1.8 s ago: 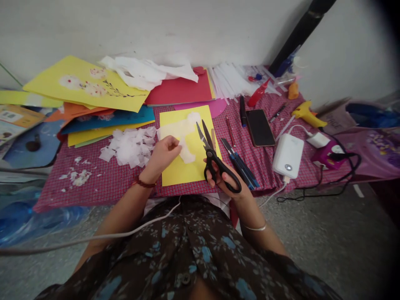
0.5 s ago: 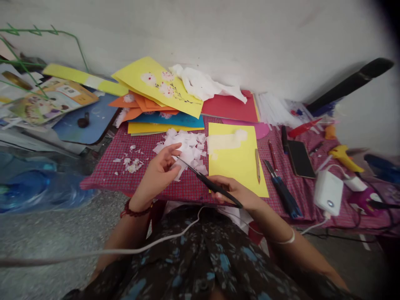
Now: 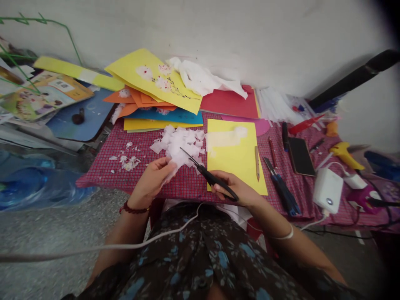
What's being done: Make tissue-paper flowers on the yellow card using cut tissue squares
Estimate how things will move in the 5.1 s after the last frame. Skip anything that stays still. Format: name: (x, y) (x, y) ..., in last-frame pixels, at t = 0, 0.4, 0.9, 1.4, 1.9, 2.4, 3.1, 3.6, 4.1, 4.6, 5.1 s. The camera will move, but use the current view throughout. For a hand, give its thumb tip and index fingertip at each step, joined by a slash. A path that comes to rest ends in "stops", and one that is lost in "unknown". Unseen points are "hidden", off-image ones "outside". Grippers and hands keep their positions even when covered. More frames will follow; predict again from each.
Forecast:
black-handled scissors: (201, 168) (202, 171) (197, 169) (197, 166) (196, 165) (196, 166) (198, 168) (196, 166) (199, 165) (194, 169) (193, 167)
narrow white tissue strip: (174, 164) (171, 157) (175, 163) (176, 162) (176, 162) (176, 163) (169, 156) (176, 161) (171, 156) (175, 159) (175, 158)
left hand: (179, 165)/(174, 168) (175, 157)/(170, 158) (184, 158)/(180, 160) (185, 157)/(183, 159) (185, 156)/(180, 162) (183, 156)/(178, 162) (172, 153)/(167, 153) (182, 156)/(177, 158) (171, 158)/(165, 158) (176, 159)/(172, 158) (176, 159)/(173, 159)
right hand: (212, 187)/(204, 180) (216, 189)/(207, 188) (211, 185)/(207, 187) (210, 181)/(204, 183) (206, 181)/(203, 182) (206, 180)/(204, 183) (210, 183)/(205, 186) (206, 181)/(202, 179) (211, 180)/(205, 181) (210, 183)/(206, 187) (205, 180)/(202, 183)

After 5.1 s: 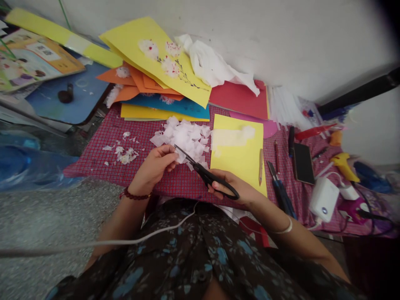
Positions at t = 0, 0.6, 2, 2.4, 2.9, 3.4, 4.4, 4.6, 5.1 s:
black-handled scissors: (198, 167) (205, 165) (237, 146) (235, 148) (244, 144) (283, 128) (319, 128) (304, 134) (262, 211)
wide white tissue strip: (229, 137) (229, 137) (229, 137) (229, 137) (229, 137) (232, 138) (233, 140) (227, 162) (226, 164)
pile of cut tissue squares: (184, 137) (184, 137) (193, 141) (189, 139) (190, 133) (180, 137) stops
left hand: (180, 157)/(176, 156) (174, 152)/(172, 134) (200, 166)/(202, 159) (202, 165)/(206, 161) (179, 137)/(182, 133) (223, 146)/(224, 140) (241, 144)/(244, 137) (233, 159)/(238, 158) (228, 189)/(230, 184)
right hand: (211, 184)/(205, 184) (229, 181)/(206, 182) (253, 162)/(234, 159) (248, 161)/(230, 158) (260, 160)/(237, 153) (292, 143)/(269, 137) (309, 141)/(296, 141) (300, 152)/(281, 144) (284, 246)/(261, 216)

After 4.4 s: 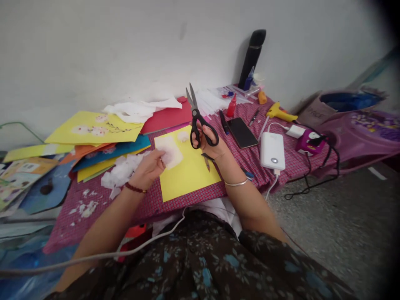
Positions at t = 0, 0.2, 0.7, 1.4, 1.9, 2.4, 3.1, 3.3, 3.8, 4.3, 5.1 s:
black-handled scissors: (196, 113) (183, 124) (208, 196) (202, 197) (199, 195) (199, 196) (204, 202) (204, 203) (202, 203) (201, 201) (203, 200)
wide white tissue strip: (169, 151) (173, 171) (176, 172) (176, 170) (177, 170) (178, 171) (187, 183) (187, 183) (188, 188) (190, 192) (192, 191)
left hand: (167, 152)/(167, 146) (165, 166)/(172, 163) (178, 192)/(181, 187) (183, 188)/(184, 191) (184, 191)/(185, 193) (185, 192)/(187, 194) (192, 207)/(195, 207) (192, 207)/(195, 207) (195, 215)/(198, 215) (167, 184)/(171, 181) (162, 174)/(165, 173)
right hand: (198, 124)/(194, 128) (186, 137)/(184, 137) (225, 217)/(214, 200) (212, 211)/(208, 202) (202, 208)/(205, 200) (208, 209)/(204, 204) (207, 219)/(207, 208) (206, 218)/(208, 209) (204, 216)/(205, 215) (204, 214)/(205, 213) (209, 214)/(207, 213)

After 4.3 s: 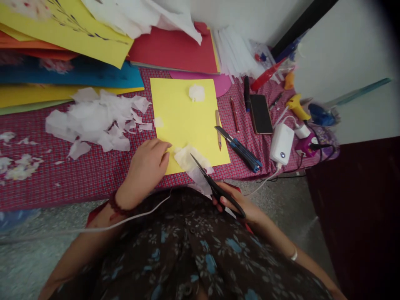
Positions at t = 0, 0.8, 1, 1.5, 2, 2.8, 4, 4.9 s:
black-handled scissors: (209, 181) (211, 179) (213, 181) (212, 180) (210, 179) (185, 144) (153, 107) (153, 112)
wide white tissue strip: (194, 167) (196, 167) (199, 167) (200, 168) (199, 167) hidden (117, 82) (125, 90)
left hand: (168, 154)/(172, 151) (163, 139)/(165, 138) (176, 148)/(181, 146) (186, 145)/(190, 146) (137, 125)/(137, 115) unknown
right hand: (219, 199)/(208, 193) (222, 198)/(209, 192) (224, 199)/(212, 193) (223, 200)/(211, 192) (227, 196)/(212, 195) (202, 168)/(191, 165) (167, 125)/(163, 129) (166, 134)/(161, 131)

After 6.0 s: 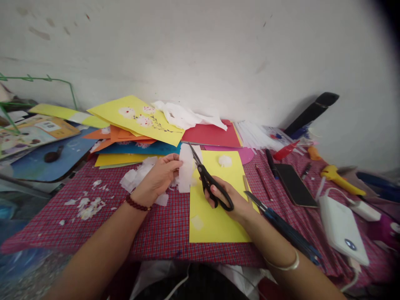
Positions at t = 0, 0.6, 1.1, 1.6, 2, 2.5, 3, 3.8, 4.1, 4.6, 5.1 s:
black-handled scissors: (202, 169) (198, 177) (210, 165) (199, 180) (190, 174) (185, 170) stops
wide white tissue strip: (188, 166) (176, 156) (179, 160) (172, 157) (170, 161) (166, 161) (157, 150) (162, 157) (168, 160) (166, 161) (159, 148)
cut half of white tissue strip: hidden (192, 169) (195, 174) (195, 160) stops
left hand: (186, 164)/(180, 159) (173, 159)/(172, 156) (177, 159)/(177, 153) (176, 155)/(171, 146) (176, 158)/(174, 147) (170, 152)/(167, 150) (162, 150)/(158, 152) (167, 154)/(163, 152) (172, 161)/(168, 160) (170, 155)/(166, 158) (162, 151)/(154, 153)
right hand: (208, 187)/(204, 188) (213, 194)/(202, 195) (218, 180)/(207, 181) (212, 197)/(203, 197) (198, 190)/(196, 192) (191, 185)/(194, 189) (200, 184)/(194, 190) (203, 184)/(192, 191) (199, 188)/(192, 192) (194, 186)/(194, 189) (199, 185)/(191, 189)

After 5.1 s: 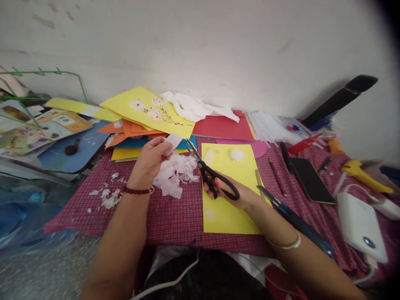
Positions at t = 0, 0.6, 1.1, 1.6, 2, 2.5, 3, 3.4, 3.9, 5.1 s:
black-handled scissors: (202, 166) (209, 157) (201, 168) (200, 168) (200, 166) (202, 167) (200, 168) (199, 168) (236, 149) (208, 183)
wide white tissue strip: (173, 142) (180, 145) (177, 143) (188, 150) (183, 153) (174, 140) (186, 150) (184, 151) hidden hidden
cut half of white tissue strip: (210, 155) (210, 155) (210, 155) (210, 155) (210, 155) (210, 155) (210, 155) (210, 155) (210, 155) (181, 153)
left hand: (176, 146)/(168, 148) (181, 151)/(175, 151) (177, 149)/(172, 149) (187, 156)/(183, 157) (184, 151)/(181, 152) (174, 143)/(167, 144) (186, 152)/(181, 154) (184, 152)/(180, 154) (179, 147)/(180, 150) (177, 158)/(172, 143)
right hand: (215, 181)/(205, 183) (221, 172)/(209, 177) (213, 184)/(206, 186) (210, 184)/(207, 186) (209, 180)/(208, 184) (215, 181)/(207, 186) (210, 185)/(208, 187) (208, 183)/(208, 187) (262, 166)/(229, 163) (223, 208)/(204, 185)

